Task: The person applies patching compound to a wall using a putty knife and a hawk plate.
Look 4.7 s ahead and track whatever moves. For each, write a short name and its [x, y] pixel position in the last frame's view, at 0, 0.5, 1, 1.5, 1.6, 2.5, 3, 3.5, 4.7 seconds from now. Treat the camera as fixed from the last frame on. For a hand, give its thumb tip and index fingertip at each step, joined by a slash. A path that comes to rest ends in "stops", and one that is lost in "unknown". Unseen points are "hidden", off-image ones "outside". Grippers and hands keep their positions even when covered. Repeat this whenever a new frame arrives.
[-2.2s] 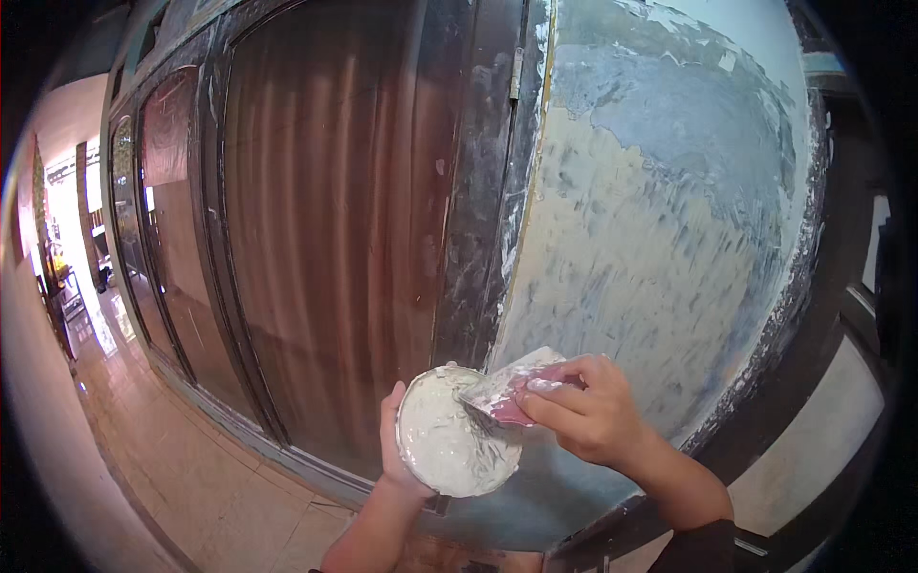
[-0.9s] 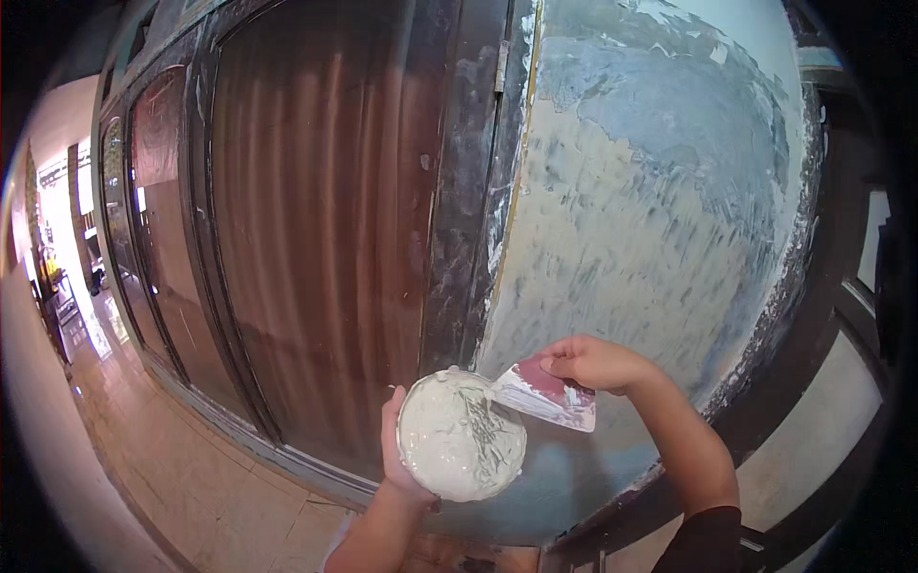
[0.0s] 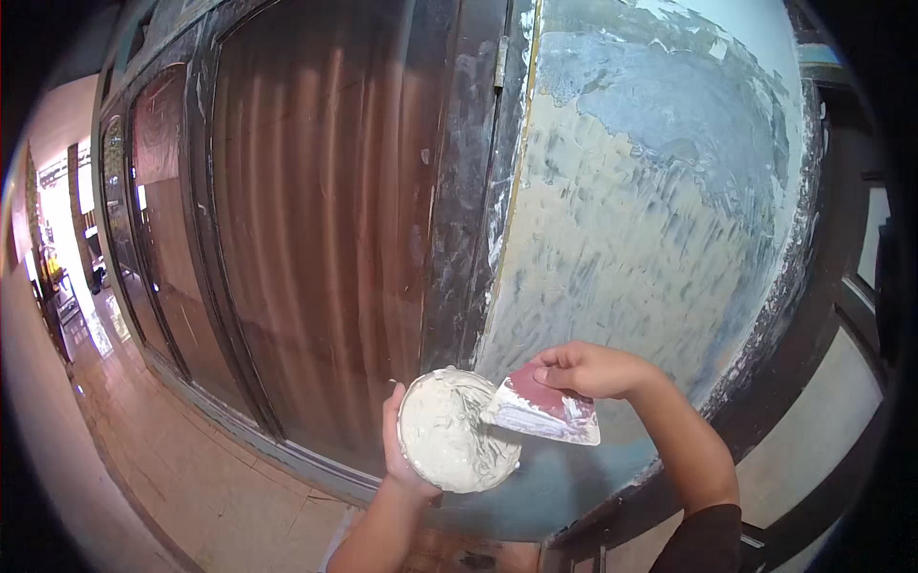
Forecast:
round tub of white patching compound: [459, 431] [450, 426] [437, 419] [417, 423] [416, 423] [447, 426] [424, 428] [446, 417] [465, 391]
red plastic putty scraper: [542, 404] [612, 203] [629, 78] [587, 85] [586, 86] [631, 101] [640, 121] [671, 95] [613, 92]
left hand: [394, 386]/[458, 372] [384, 385]/[446, 368] [371, 382]/[426, 362] [354, 389]/[406, 371] [353, 390]/[405, 373] [386, 391]/[436, 378] [362, 395]/[410, 382] [379, 379]/[436, 362] [401, 358]/[458, 339]
right hand: [531, 379]/[521, 386] [640, 188]/[641, 190] [663, 102]/[646, 82] [602, 112]/[582, 95] [602, 117]/[582, 98] [643, 139]/[627, 112] [638, 157]/[631, 127] [695, 115]/[682, 101] [647, 82]/[646, 85]

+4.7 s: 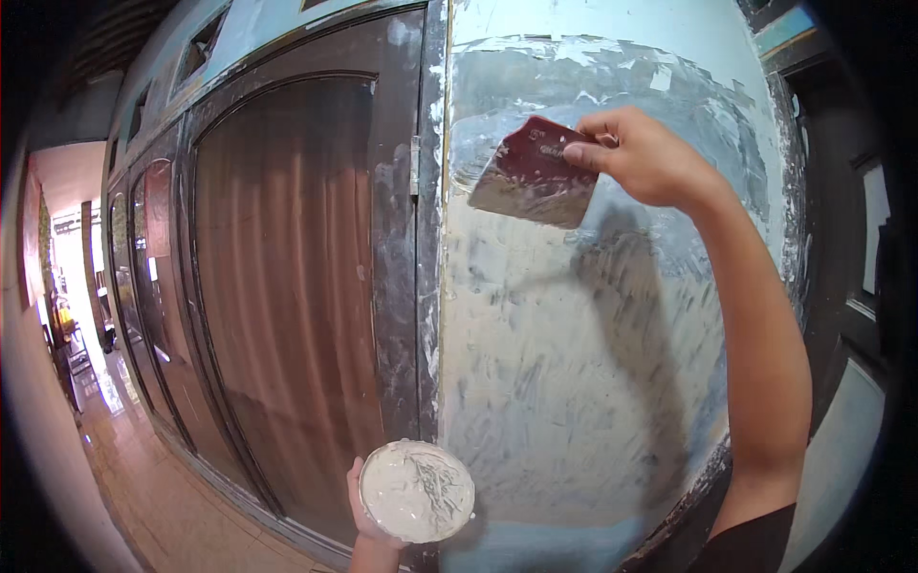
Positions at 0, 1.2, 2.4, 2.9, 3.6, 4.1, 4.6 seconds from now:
round tub of white patching compound: [416, 491] [363, 461] [358, 468] [363, 471] [368, 472] [356, 475] [349, 474]
red plastic putty scraper: [536, 175] [528, 141] [496, 135] [505, 123] [541, 163] [520, 158] [516, 152]
left hand: [354, 459]/[408, 444] [312, 430]/[355, 418] [306, 436]/[349, 426] [312, 440]/[355, 430] [319, 441]/[361, 431] [304, 445]/[347, 435] [297, 444]/[338, 432]
right hand: [571, 153]/[576, 154] [532, 111]/[536, 112] [541, 101]/[517, 93] [567, 109]/[545, 106] [534, 137]/[540, 129] [519, 126]/[524, 116] [512, 120]/[516, 108]

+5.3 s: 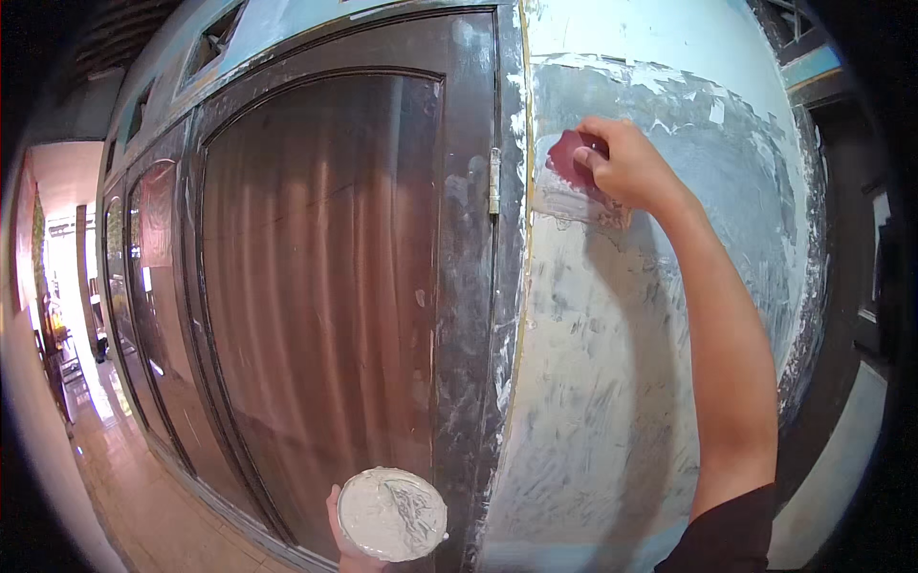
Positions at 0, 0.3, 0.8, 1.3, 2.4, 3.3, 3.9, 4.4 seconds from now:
round tub of white patching compound: [392, 514] [393, 517] [399, 516] [406, 515] [405, 518] [408, 514] [385, 519] [424, 506]
red plastic putty scraper: [579, 180] [587, 184] [591, 181] [603, 168] [607, 190] [649, 180] [623, 216] [595, 235]
right hand: [582, 146]/[582, 136] [592, 150]/[589, 137] [598, 152]/[597, 139] [605, 144]/[605, 135] [618, 166]/[616, 156] [654, 158]/[655, 148] [638, 182]/[636, 168] [638, 243]/[634, 229]

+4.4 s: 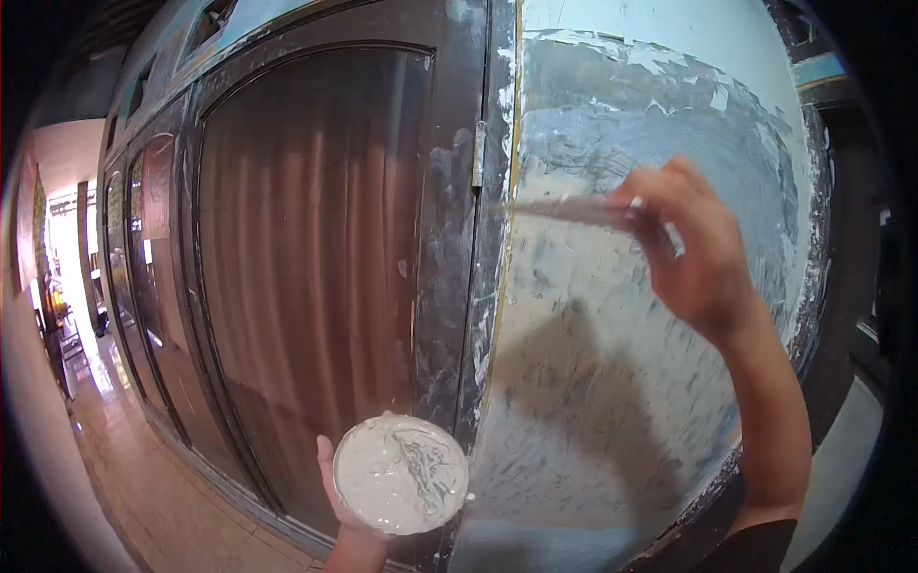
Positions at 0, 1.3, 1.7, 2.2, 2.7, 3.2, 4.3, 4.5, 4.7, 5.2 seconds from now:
round tub of white patching compound: [400, 474] [507, 517] [524, 517] [531, 514] [494, 518] [430, 518] [429, 511] [427, 515] [429, 518] [410, 527]
red plastic putty scraper: [581, 212] [589, 483] [600, 482] [636, 425] [666, 210] [633, 194] [618, 192] [640, 182] [620, 196] [633, 182]
left hand: [324, 435]/[403, 414] [416, 475]/[502, 441] [437, 475]/[522, 446] [452, 472]/[531, 448] [406, 482]/[485, 456] [339, 489]/[405, 454] [342, 483]/[405, 451] [339, 488]/[402, 455] [341, 491]/[404, 459] [322, 507]/[376, 470]
right hand: [625, 224]/[622, 209] [615, 505]/[608, 491] [626, 503]/[618, 487] [671, 423]/[666, 407] [677, 184]/[684, 166] [629, 168]/[646, 152] [616, 168]/[634, 151] [635, 155]/[652, 142] [618, 170]/[636, 158] [633, 155]/[653, 147]

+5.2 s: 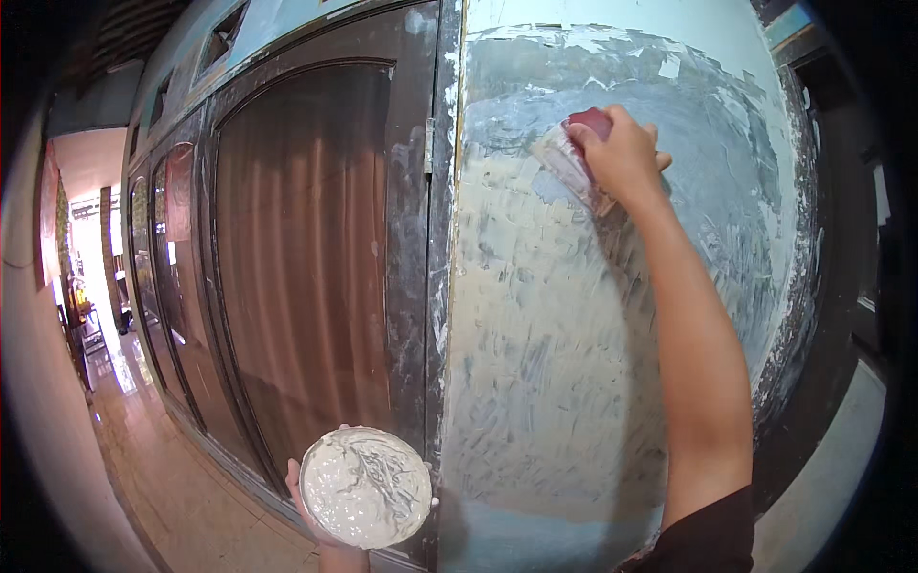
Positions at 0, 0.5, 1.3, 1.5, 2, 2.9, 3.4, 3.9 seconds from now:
round tub of white patching compound: [366, 487] [363, 490] [399, 466] [423, 472] [451, 485] [472, 496] [475, 489] [413, 462]
red plastic putty scraper: [577, 159] [585, 167] [499, 330] [506, 427] [519, 441] [537, 438] [573, 368] [601, 187]
left hand: [288, 458]/[340, 430] [289, 462]/[340, 434] [317, 430]/[384, 403] [337, 431]/[407, 402] [361, 439]/[441, 413] [388, 450]/[469, 427] [396, 446]/[480, 421] [336, 425]/[398, 401]
right hand: [571, 133]/[597, 124] [579, 139]/[602, 133] [524, 352]/[532, 336] [525, 470]/[508, 456] [540, 482]/[518, 467] [554, 476]/[550, 460] [611, 379]/[601, 364] [598, 158]/[615, 143]

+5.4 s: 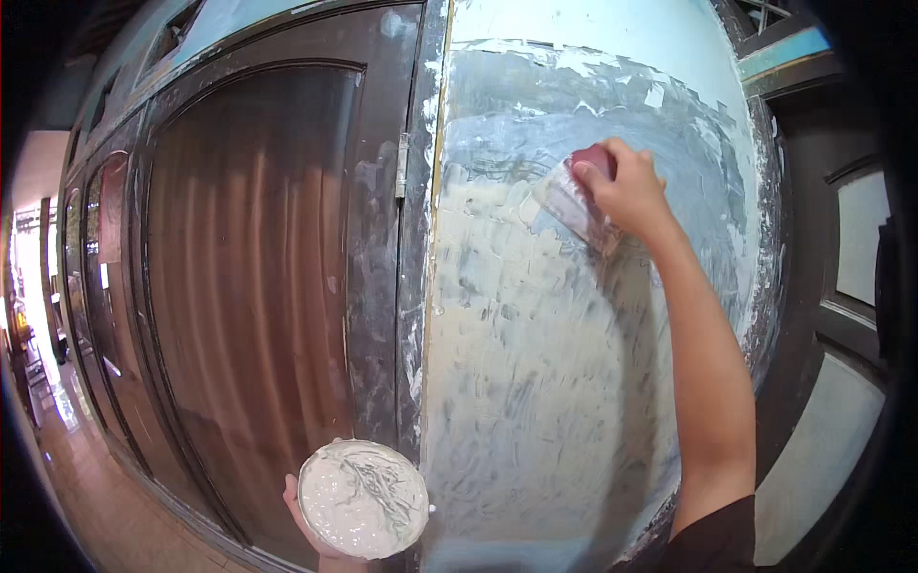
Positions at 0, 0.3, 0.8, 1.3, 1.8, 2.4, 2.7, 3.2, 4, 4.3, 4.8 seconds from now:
round tub of white patching compound: [363, 499] [363, 501] [366, 504] [359, 509] [354, 510] [368, 488] [400, 477] [453, 498] [538, 535] [546, 543] [505, 525]
red plastic putty scraper: [579, 198] [558, 211] [571, 207] [590, 195] [583, 202] [576, 189] [499, 412] [538, 451] [613, 470] [623, 473] [640, 329]
left hand: [283, 474]/[332, 445] [282, 477]/[330, 445] [286, 479]/[337, 449] [278, 484]/[328, 453] [271, 484]/[319, 457] [277, 459]/[337, 424] [298, 445]/[375, 406] [351, 465]/[433, 428] [437, 516]/[515, 470] [452, 527]/[521, 479] [409, 505]/[481, 462]
right hand: [574, 169]/[593, 155] [556, 178]/[575, 163] [572, 181]/[591, 166] [587, 167]/[606, 158] [587, 174]/[605, 166] [614, 194]/[609, 179] [512, 463]/[512, 444] [555, 502]/[543, 488] [625, 508]/[613, 498] [637, 505]/[631, 492] [667, 327]/[653, 306]

